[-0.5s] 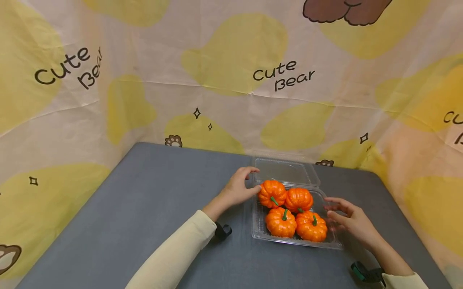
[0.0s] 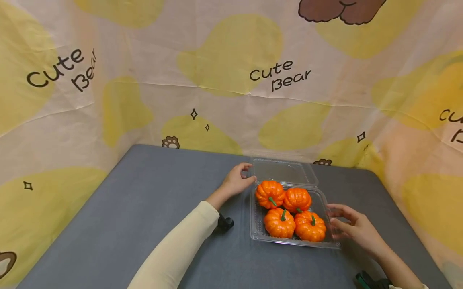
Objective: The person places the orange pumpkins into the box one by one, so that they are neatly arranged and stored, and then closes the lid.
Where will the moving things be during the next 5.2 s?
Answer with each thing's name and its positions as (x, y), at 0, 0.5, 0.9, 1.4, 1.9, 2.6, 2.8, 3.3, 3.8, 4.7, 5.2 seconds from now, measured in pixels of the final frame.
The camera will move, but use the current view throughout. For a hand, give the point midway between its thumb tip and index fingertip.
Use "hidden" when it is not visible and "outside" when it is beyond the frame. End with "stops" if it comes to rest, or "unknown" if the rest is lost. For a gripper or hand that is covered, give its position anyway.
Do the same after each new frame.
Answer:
clear plastic box with hinged lid: (290, 203) (290, 203) (290, 203) (290, 200) (290, 193) (291, 195) (292, 197) (296, 204) (297, 211) stops
left hand: (252, 172) (253, 171) (253, 172) (252, 168) (253, 162) (255, 167) (254, 171) (252, 182) (252, 193) (252, 212) (253, 220)
right hand: (327, 213) (328, 221) (327, 223) (327, 224) (326, 223) (326, 223) (326, 223) (327, 224) (336, 221) (337, 234) (335, 237)

